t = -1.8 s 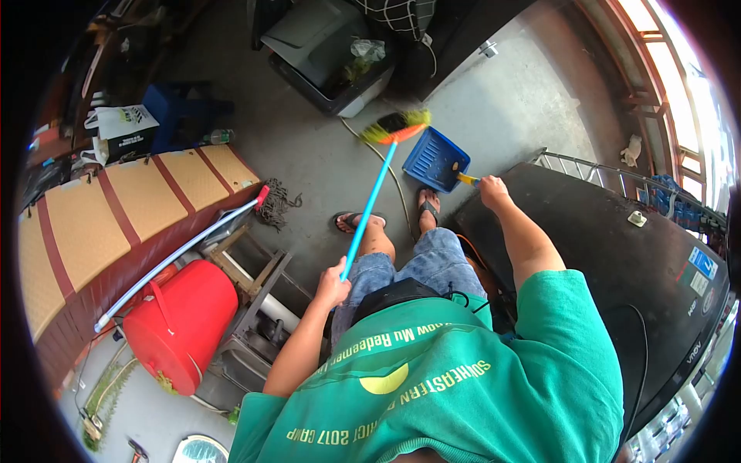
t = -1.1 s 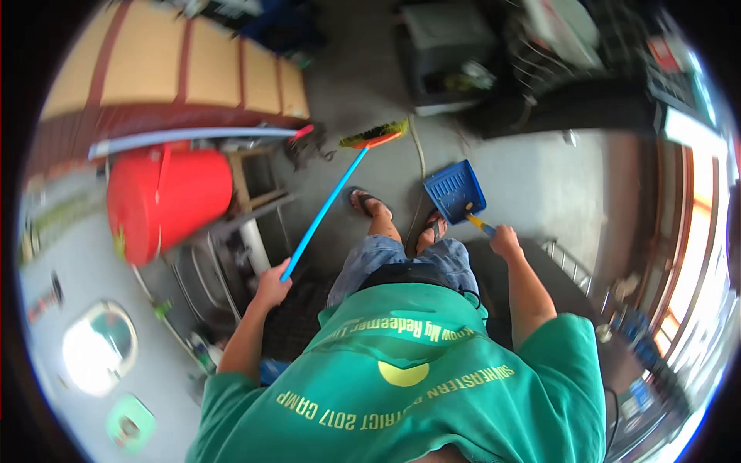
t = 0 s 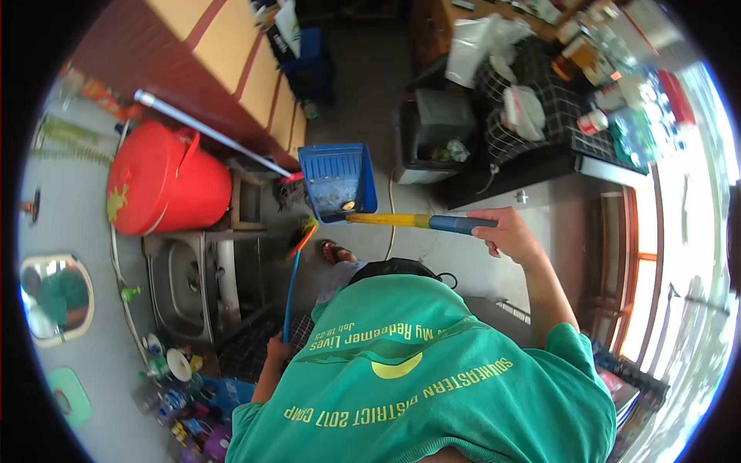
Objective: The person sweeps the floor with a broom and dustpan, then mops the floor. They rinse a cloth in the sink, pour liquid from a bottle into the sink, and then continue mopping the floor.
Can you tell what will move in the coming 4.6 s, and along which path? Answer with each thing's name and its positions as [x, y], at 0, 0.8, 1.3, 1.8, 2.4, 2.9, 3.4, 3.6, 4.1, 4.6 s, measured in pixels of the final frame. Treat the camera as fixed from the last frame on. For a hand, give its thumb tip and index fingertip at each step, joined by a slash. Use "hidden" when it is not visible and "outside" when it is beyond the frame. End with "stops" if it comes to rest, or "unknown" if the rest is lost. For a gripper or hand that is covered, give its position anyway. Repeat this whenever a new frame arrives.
broom with blue handle and orange head: [294, 274] [306, 267] [303, 268] [302, 269] [303, 273] [299, 274] [282, 290] [269, 315] [258, 340] [292, 333]
blue dustpan with long yellow handle: [347, 199] [498, 154] [500, 137] [508, 145] [503, 145] [498, 142] [316, 163] [253, 219] [234, 261] [228, 271]
left hand: [292, 341]/[285, 329] [288, 324]/[287, 318] [286, 321]/[284, 315] [288, 324]/[285, 317] [294, 328]/[290, 321] [295, 324]/[288, 319] [283, 340]/[271, 335] [271, 352]/[265, 352] [270, 382]/[273, 384] [336, 367]/[335, 364]
right hand: [479, 231]/[471, 216] [549, 252]/[541, 237] [543, 250]/[533, 235] [519, 254]/[511, 239] [508, 264]/[496, 258] [512, 263]/[503, 243] [450, 248]/[438, 222] [373, 220]/[363, 204] [272, 241]/[271, 241] [259, 268]/[258, 263]

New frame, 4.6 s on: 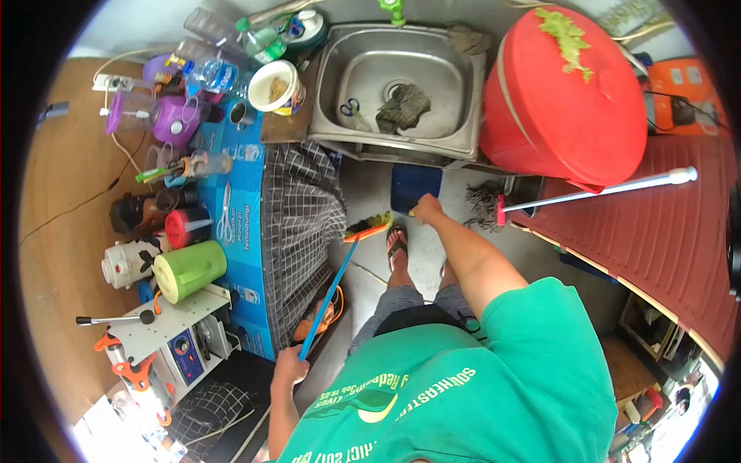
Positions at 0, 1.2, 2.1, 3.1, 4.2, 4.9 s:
broom with blue handle and orange head: [332, 286] [351, 291] [524, 241] [588, 211] [568, 452] [453, 223]
blue dustpan with long yellow handle: [416, 193] [413, 158] stops
string mop with pale blue handle and pink clamp: [585, 194] [585, 194] [587, 239] [647, 334] outside [425, 422]
left hand: [301, 358]/[303, 349] [315, 357]/[313, 341] [561, 276]/[548, 266] [637, 193]/[642, 159] outside [452, 458]/[439, 455]
right hand: [412, 211]/[418, 208] [405, 162]/[426, 147] [579, 217]/[573, 225] [635, 310]/[633, 323] [420, 392]/[422, 383] [476, 237]/[458, 228]

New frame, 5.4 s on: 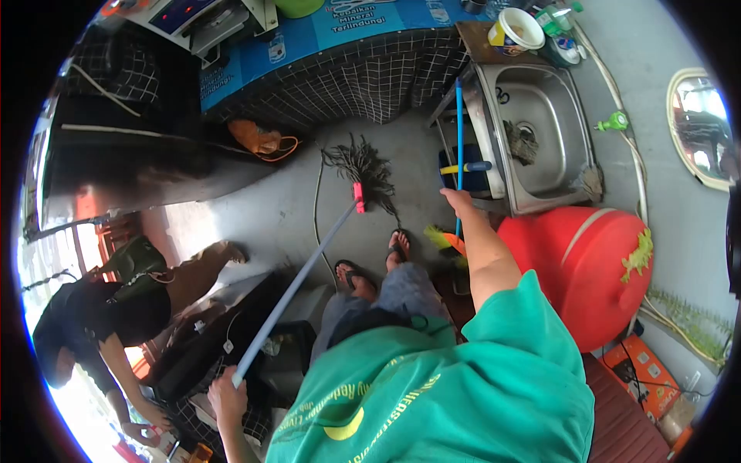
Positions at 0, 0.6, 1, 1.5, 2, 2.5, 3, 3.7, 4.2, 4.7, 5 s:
broom with blue handle and orange head: [460, 174] [455, 173] [455, 178] [469, 209] [494, 296] [494, 297] [498, 306] [496, 314] [489, 336] stops
string mop with pale blue handle and pink clamp: [303, 274] [306, 289] [308, 288] [327, 252] [360, 216] [318, 288] [350, 245] [329, 290] [325, 299] [349, 289] [309, 315]
left hand: [242, 383]/[233, 366] [266, 396]/[256, 387] [268, 396]/[260, 389] [277, 367]/[271, 353] [318, 307]/[320, 278] [259, 394]/[254, 371] [302, 324]/[308, 297] [271, 370]/[270, 347] [261, 378]/[269, 355] [286, 347]/[298, 329] [245, 376]/[255, 357]
right hand: [441, 187]/[454, 191] [449, 173]/[456, 179] [451, 171]/[456, 176] [457, 216]/[461, 218] [483, 273]/[483, 276] [495, 283]/[492, 285] [504, 292]/[503, 291] [505, 307]/[503, 310] [448, 289]/[451, 286] [433, 300]/[439, 295] [445, 305]/[449, 301]

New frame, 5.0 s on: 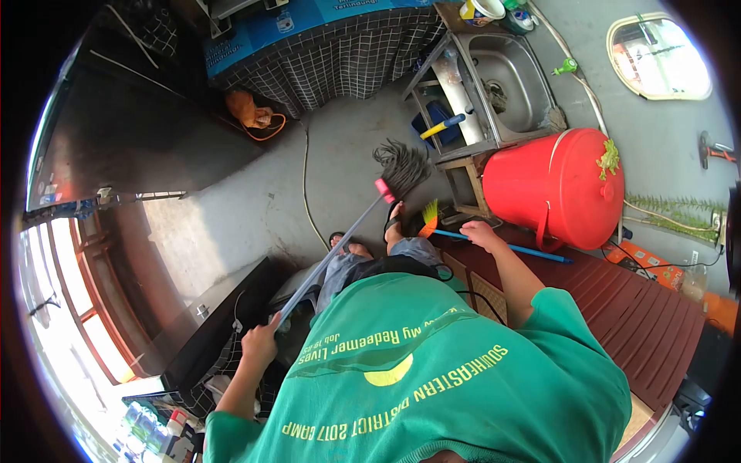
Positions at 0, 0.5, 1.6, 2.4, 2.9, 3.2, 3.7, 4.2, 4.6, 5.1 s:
blue dustpan with long yellow handle: [437, 127] [437, 127] [437, 127] [437, 126] [430, 133] [390, 155] [391, 202] [395, 213] stops
string mop with pale blue handle and pink clamp: [335, 251] [367, 221] [332, 162] [373, 146] [318, 207] [293, 201] [361, 139] [299, 190] [338, 172] [365, 165]
left hand: [269, 337]/[278, 312] [310, 276]/[318, 256] [317, 226]/[314, 207] [341, 246]/[339, 221] [267, 324]/[261, 308] [213, 296]/[214, 272] [297, 175]/[306, 163] [194, 266]/[201, 243] [239, 226]/[252, 203] [284, 210]/[291, 196]
right hand: [459, 226]/[461, 226] [446, 228]/[449, 224] [438, 195]/[440, 189] [458, 116]/[464, 106] [434, 119]/[436, 120] [409, 145]/[411, 145] [416, 204]/[421, 199] [427, 222]/[431, 219] stops

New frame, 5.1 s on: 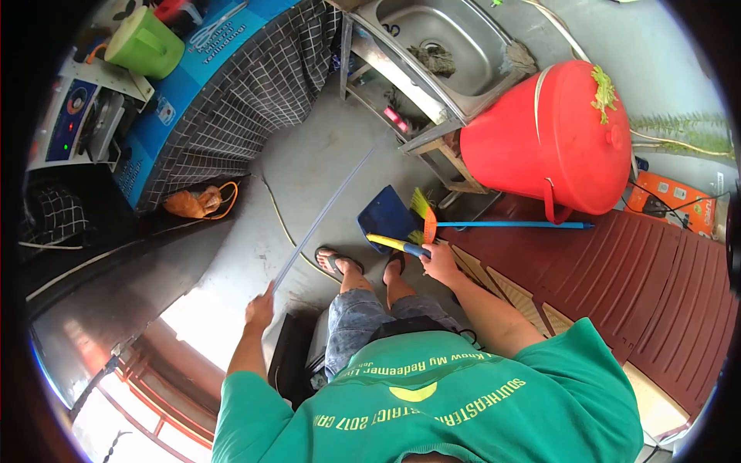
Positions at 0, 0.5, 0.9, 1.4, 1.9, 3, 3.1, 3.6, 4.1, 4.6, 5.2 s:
blue dustpan with long yellow handle: [387, 225] [391, 218] [371, 218] [369, 187] [371, 138] [360, 125] [358, 129] [338, 123] [356, 117] [344, 124] hidden
string mop with pale blue handle and pink clamp: [328, 208] [296, 240] [304, 185] [265, 263] [273, 188] [311, 253] [315, 264] [256, 208] [281, 272] [357, 352] [483, 428]
left hand: [270, 297]/[270, 279] [252, 344]/[247, 330] [253, 271]/[249, 257] [237, 383]/[233, 383] [224, 326]/[216, 322] [330, 403]/[327, 413] [342, 405]/[339, 412] [259, 303]/[249, 289] [309, 385]/[298, 370] [439, 422]/[420, 415] [519, 454]/[521, 452]
right hand: [422, 253]/[423, 249] [420, 245]/[422, 234] [406, 240]/[407, 230] [400, 209]/[397, 198] [393, 154]/[389, 148] [385, 121]/[386, 120] [391, 121]/[389, 121] [378, 122]/[377, 117] [389, 107]/[393, 106] [316, 96]/[319, 92] [217, 242]/[221, 233]

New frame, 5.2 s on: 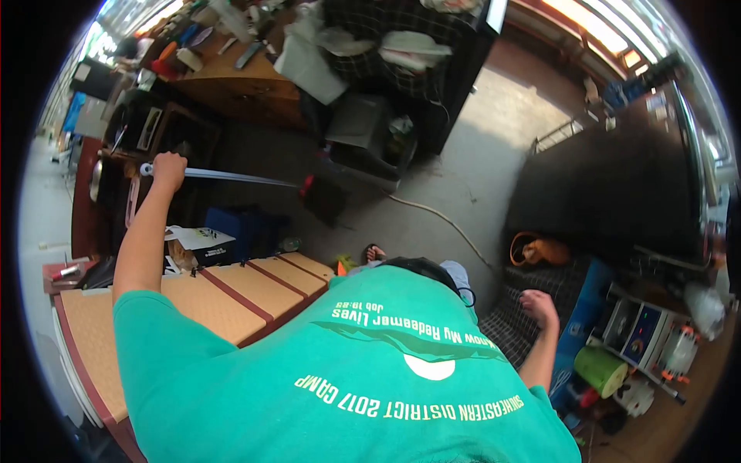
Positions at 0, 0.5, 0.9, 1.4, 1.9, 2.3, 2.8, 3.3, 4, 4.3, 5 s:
string mop with pale blue handle and pink clamp: [237, 177] [267, 221] [328, 259] [251, 188] [231, 163] [284, 212] [231, 157] [247, 189] [231, 165] [246, 184] [220, 160]
left hand: [178, 165]/[175, 167] [275, 273]/[268, 271] [358, 329]/[355, 330] [280, 229]/[271, 224] [253, 202]/[246, 194] [318, 285]/[302, 272] [246, 186]/[240, 184] [267, 245]/[260, 237] [245, 196]/[250, 196] [268, 228]/[270, 227] [233, 181]/[236, 183]

